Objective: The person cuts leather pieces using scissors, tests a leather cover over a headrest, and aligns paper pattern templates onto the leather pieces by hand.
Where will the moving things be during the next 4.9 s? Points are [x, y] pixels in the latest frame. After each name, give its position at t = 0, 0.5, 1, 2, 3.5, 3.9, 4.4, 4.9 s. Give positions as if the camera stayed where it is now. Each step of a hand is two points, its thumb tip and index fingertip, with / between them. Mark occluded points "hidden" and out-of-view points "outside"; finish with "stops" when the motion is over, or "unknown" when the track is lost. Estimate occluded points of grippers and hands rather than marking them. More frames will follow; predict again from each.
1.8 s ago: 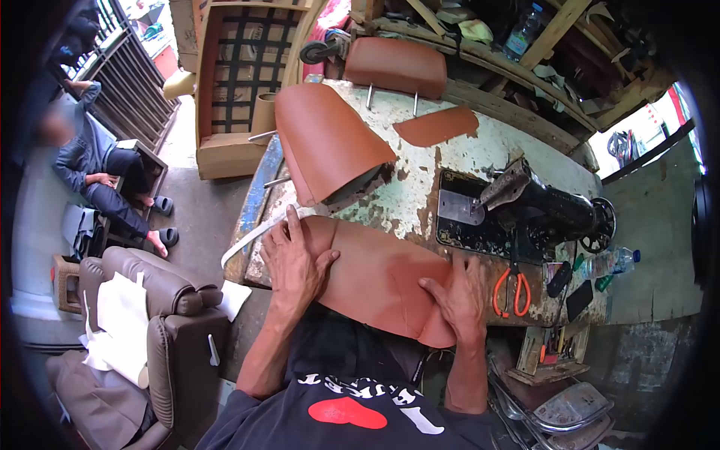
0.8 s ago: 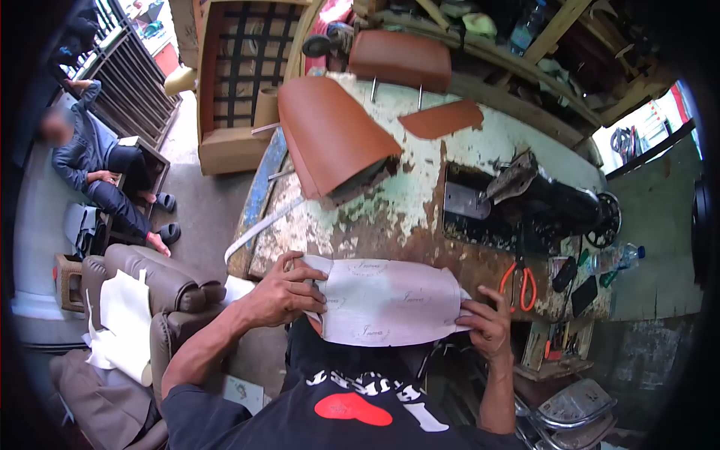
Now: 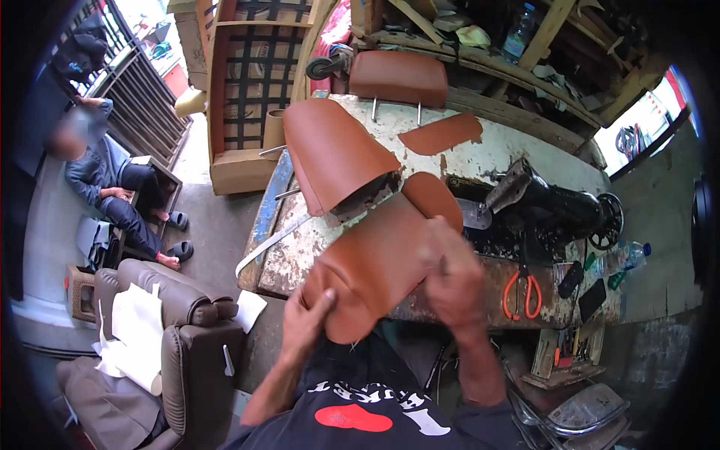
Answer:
stitched brown leather cover with rounded ends: [380, 259] [394, 256] [389, 264] [404, 204] stops
brown leather panel with white backing: [335, 154] [335, 154] [365, 142] [350, 333] [396, 289] [394, 282] stops
left hand: [332, 291]/[330, 280] [299, 205]/[310, 178] [322, 86]/[333, 65] [359, 256]/[369, 231] [435, 255]/[445, 242] [428, 293]/[443, 275] stops
right hand: [428, 249]/[440, 223] [409, 237]/[434, 198] [398, 238]/[440, 189] [386, 341]/[377, 328] [448, 283]/[458, 276] [450, 290]/[451, 291] [451, 287]/[455, 280] [454, 288]/[456, 284]

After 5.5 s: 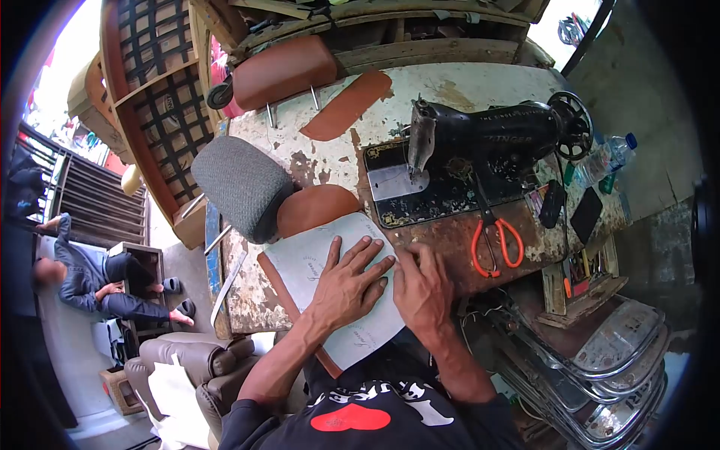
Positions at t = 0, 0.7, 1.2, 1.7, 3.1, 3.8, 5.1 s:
stitched brown leather cover with rounded ends: [316, 207] [345, 229] [349, 219] [328, 219] [368, 313] [369, 314] [376, 213]
brown leather panel with white backing: [335, 287] [346, 296] [348, 293] [348, 292] [330, 263] [329, 264] [354, 286]
left hand: [379, 285]/[390, 259] [375, 283]/[381, 270] [368, 247]/[369, 243] [375, 237]/[375, 234] [373, 214]/[368, 209] [376, 218]/[371, 210] [341, 241]/[335, 239]
right hand: [401, 264]/[397, 250] [404, 286]/[399, 278] [401, 279]/[388, 258] [401, 279]/[388, 258] [387, 266]/[386, 245] [387, 268]/[388, 244] [384, 317]/[406, 282]

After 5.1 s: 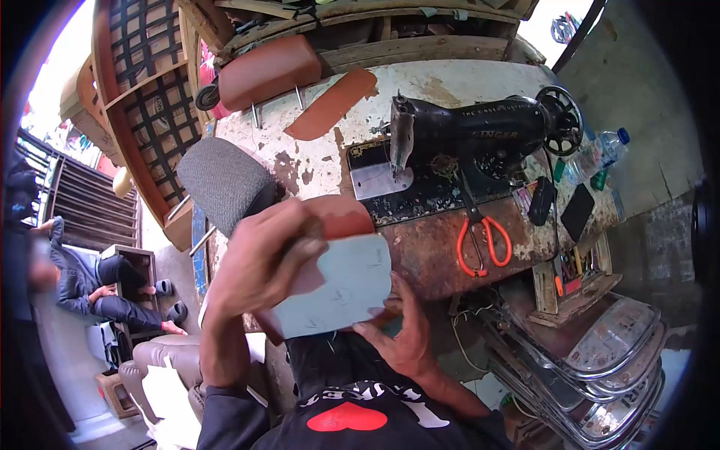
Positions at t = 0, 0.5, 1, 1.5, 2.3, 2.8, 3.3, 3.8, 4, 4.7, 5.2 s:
stitched brown leather cover with rounded ends: [340, 218] [340, 218] [340, 218] [340, 218] [340, 218] [324, 181] [309, 175] [303, 170] [301, 161] [339, 231] [338, 224]
brown leather panel with white backing: [332, 287] [341, 312] [334, 301] [342, 298] [339, 294] [336, 287] [331, 283] [329, 273] [325, 268] [316, 246] [316, 243]
left hand: [315, 241]/[310, 239] [318, 252]/[309, 244] [347, 244]/[348, 232] [368, 246]/[370, 234] [366, 243]/[368, 230] [354, 228]/[355, 219] [357, 228]/[352, 213] [353, 213]/[354, 201] [356, 209]/[357, 198] [348, 194]/[347, 188] [358, 193]/[357, 186]
right hand: [365, 318]/[388, 283] [386, 306]/[393, 299] [390, 309]/[391, 290] [399, 297]/[402, 281] [395, 290]/[396, 281] [384, 267]/[379, 245] [379, 254]/[376, 246] [372, 246]/[367, 234] [371, 242]/[366, 227] [365, 238]/[366, 220] [367, 239]/[365, 220]

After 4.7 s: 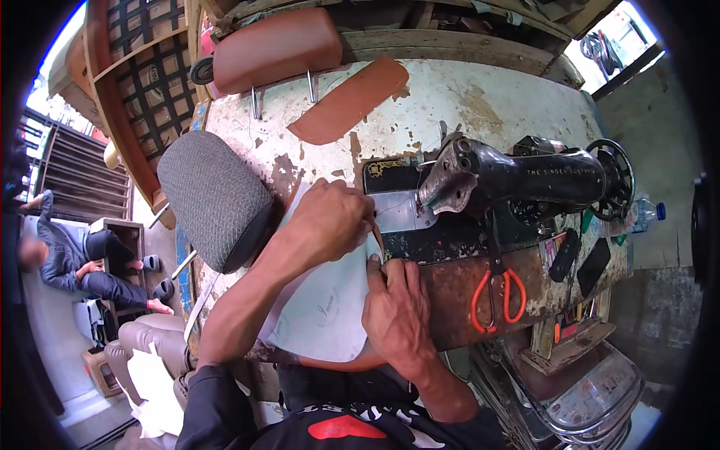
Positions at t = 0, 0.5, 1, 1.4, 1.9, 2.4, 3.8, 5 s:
stitched brown leather cover with rounded ends: [362, 359] [358, 354] [356, 351] [363, 348] [357, 347] [366, 343] [368, 334] [335, 329]
left hand: [361, 227]/[361, 218] [373, 225]/[372, 215] [362, 215]/[359, 207] [361, 213]/[357, 208] [331, 212]/[332, 210] [333, 217]/[324, 220] [298, 224]/[290, 229] [293, 253]/[288, 239]
right hand: [376, 285]/[379, 261] [378, 285]/[377, 262] [373, 275]/[377, 261] [372, 266]/[374, 254] [365, 247]/[369, 229] [366, 243]/[365, 224] [364, 241]/[356, 221] [341, 244]/[320, 217]

